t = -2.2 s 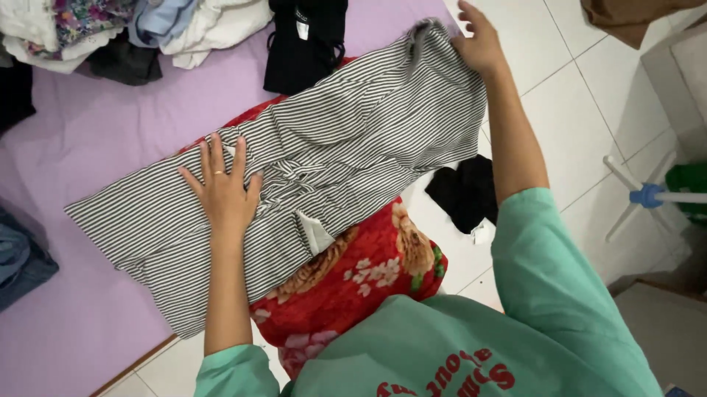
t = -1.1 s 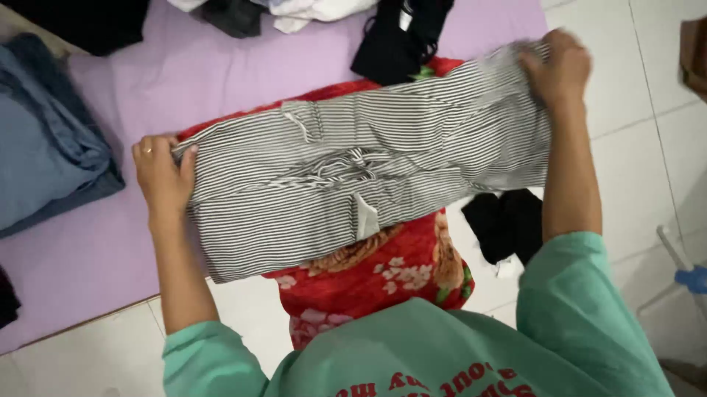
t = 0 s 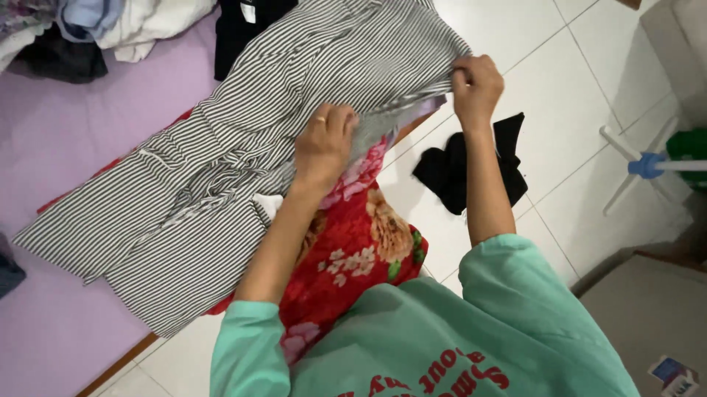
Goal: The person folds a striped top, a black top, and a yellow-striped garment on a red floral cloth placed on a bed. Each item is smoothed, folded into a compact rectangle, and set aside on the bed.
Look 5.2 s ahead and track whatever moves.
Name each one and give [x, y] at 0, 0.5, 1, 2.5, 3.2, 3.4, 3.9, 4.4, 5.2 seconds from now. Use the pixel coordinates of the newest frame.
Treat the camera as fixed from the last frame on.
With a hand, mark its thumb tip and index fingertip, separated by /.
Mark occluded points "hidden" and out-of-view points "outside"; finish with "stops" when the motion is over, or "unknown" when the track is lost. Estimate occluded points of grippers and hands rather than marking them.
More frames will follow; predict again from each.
black-and-white striped collared top: [254, 154] [245, 145] [243, 150] [255, 164] [246, 180] [251, 174] [256, 166] [243, 171] [242, 172]
left hand: [353, 117]/[347, 117] [322, 88]/[318, 85] [312, 88]/[303, 85] [158, 269]/[170, 233] [183, 291]/[152, 338] [147, 281]/[122, 277] [212, 275]/[176, 254] [135, 284]/[126, 267] [56, 274]/[47, 272]
right hand: [459, 73]/[450, 63] [455, 31]/[457, 26] [421, 14]/outside [295, 133]/[286, 121] [276, 135]/[266, 115] [285, 125]/[272, 110] [315, 102]/[311, 94] [313, 125]/[307, 120] [278, 95]/[276, 82]

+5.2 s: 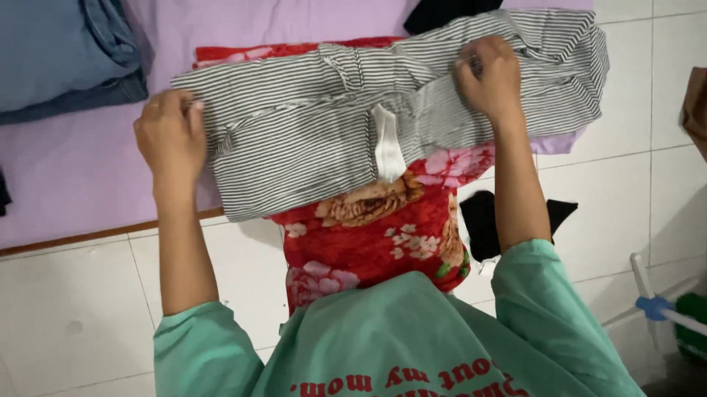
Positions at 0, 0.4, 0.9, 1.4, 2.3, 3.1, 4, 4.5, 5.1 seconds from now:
black-and-white striped collared top: [398, 108] [400, 102] [401, 100] [405, 101] [404, 100] [404, 100] [419, 98] [429, 97] [526, 79]
left hand: [198, 107]/[192, 100] [214, 89]/[200, 75] [233, 129]/[219, 124] [239, 152]/[211, 136] [251, 149]/[227, 132] [257, 152]/[240, 117] [256, 179]/[252, 168] [267, 174]/[277, 167] [448, 166]/[454, 127]
right hand: [460, 61]/[465, 49] [459, 23]/[484, 22] [444, 79]/[471, 78] [359, 97]/[371, 59] [281, 169]/[289, 118] [234, 154]/[247, 123] [275, 115]/[274, 108] [283, 127]/[282, 106] [619, 46]/[621, 42]

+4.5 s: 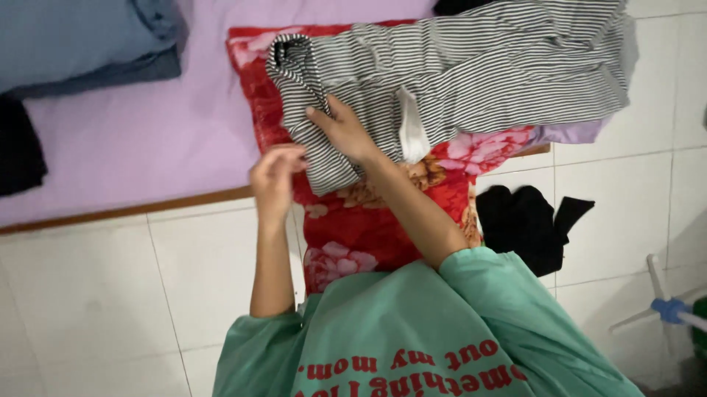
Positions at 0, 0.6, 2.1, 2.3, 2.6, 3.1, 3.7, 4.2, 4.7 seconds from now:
black-and-white striped collared top: [453, 83] [552, 66] [371, 88] [373, 89] [374, 91] [370, 89] [370, 93] [384, 100] [372, 97]
left hand: [292, 154]/[301, 147] [469, 152]/[477, 112] [302, 119]/[266, 94] [301, 124]/[260, 97] [361, 115]/[351, 99] [355, 109]/[343, 106] [346, 108]/[340, 104] [300, 75]/[282, 56] [289, 66]/[276, 47]
right hand: [308, 109]/[306, 89] [648, 34]/[650, 31] [455, 59]/[485, 36] [458, 76]/[484, 44] [471, 108]/[477, 96] [448, 61]/[466, 38] [458, 75]/[465, 52] [297, 27]/[290, 9] [319, 54]/[335, 58]

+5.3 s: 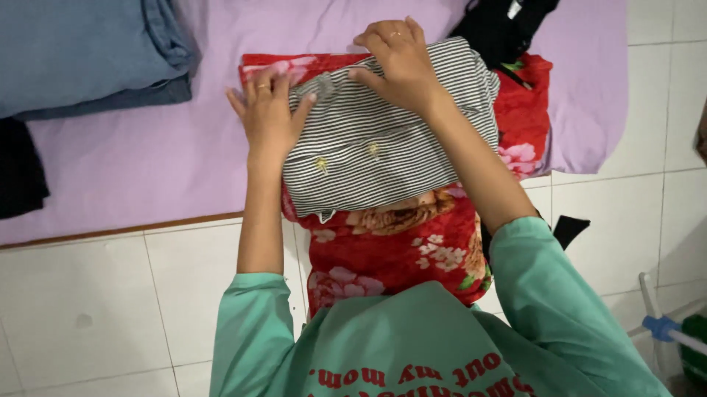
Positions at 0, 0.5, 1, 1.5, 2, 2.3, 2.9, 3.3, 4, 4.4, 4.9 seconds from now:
black-and-white striped collared top: [387, 130] [380, 127] [387, 129] [398, 135] [371, 158] [389, 152] [393, 156] [389, 158] [390, 157] [382, 154] [369, 173]
left hand: [314, 92]/[295, 70] [352, 110]/[343, 69] [259, 137]/[280, 136] [255, 141]/[264, 126] [389, 139]/[355, 85] [390, 142]/[372, 114] [361, 142]/[352, 117] [368, 172]/[360, 165] [343, 162]/[347, 148] [408, 218]/[413, 213] [383, 204]/[377, 197]
right hand: [350, 76]/[357, 45] [424, 51]/[438, 41] [268, 163]/[300, 135] [315, 130]/[318, 113] [491, 132]/[478, 99] [510, 143]/[514, 126] [456, 122]/[465, 92] [438, 166]/[450, 150] [463, 141]/[475, 129] [386, 122]/[388, 92] [368, 134]/[383, 118]

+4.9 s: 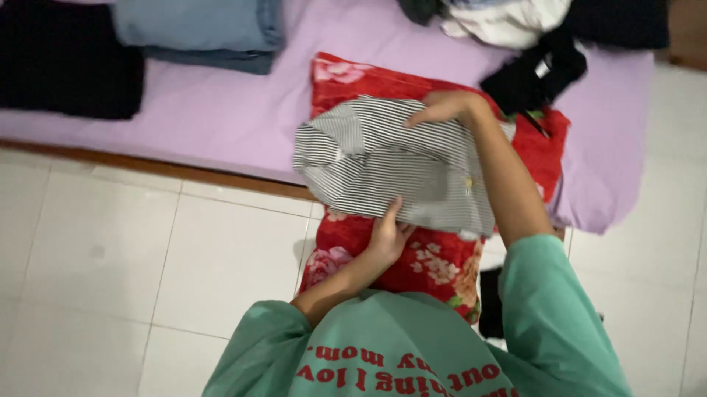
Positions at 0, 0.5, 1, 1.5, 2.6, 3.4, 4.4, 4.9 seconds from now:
black-and-white striped collared top: [392, 165] [375, 120] [423, 84] [402, 151] [399, 144] [307, 121] [212, 102] [207, 107]
left hand: [396, 192]/[393, 193] [340, 144]/[337, 134] [348, 106]/[349, 90] [355, 154]/[339, 148] [353, 138]/[347, 133] [243, 115]/[247, 112] [238, 108]/[213, 79] [324, 107]/[320, 83]
right hand: [400, 127]/[416, 125] [445, 102]/[435, 79] [495, 113]/[495, 104] [467, 152]/[471, 143] [459, 126]/[470, 121] [370, 108]/[388, 98] [266, 100]/[277, 102] [338, 89]/[338, 75]

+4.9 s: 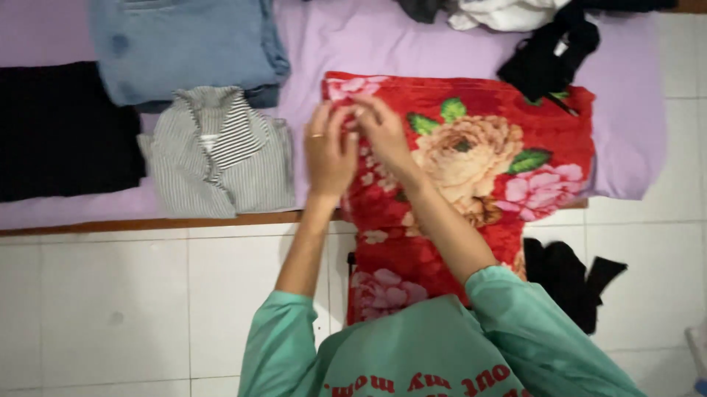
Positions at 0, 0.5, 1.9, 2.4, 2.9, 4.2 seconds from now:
black top with thin straps: [549, 57] [554, 44] [513, 242] [511, 200] [438, 141] [458, 160]
left hand: [349, 133]/[343, 111] [434, 150]/[433, 131] [518, 191]/[509, 160] [445, 195]/[449, 178] [378, 191]/[358, 178] [445, 161]/[428, 132]
right hand: [358, 111]/[354, 95] [504, 73]/[526, 52] [573, 246]/[596, 160] [600, 188]/[597, 159] unknown

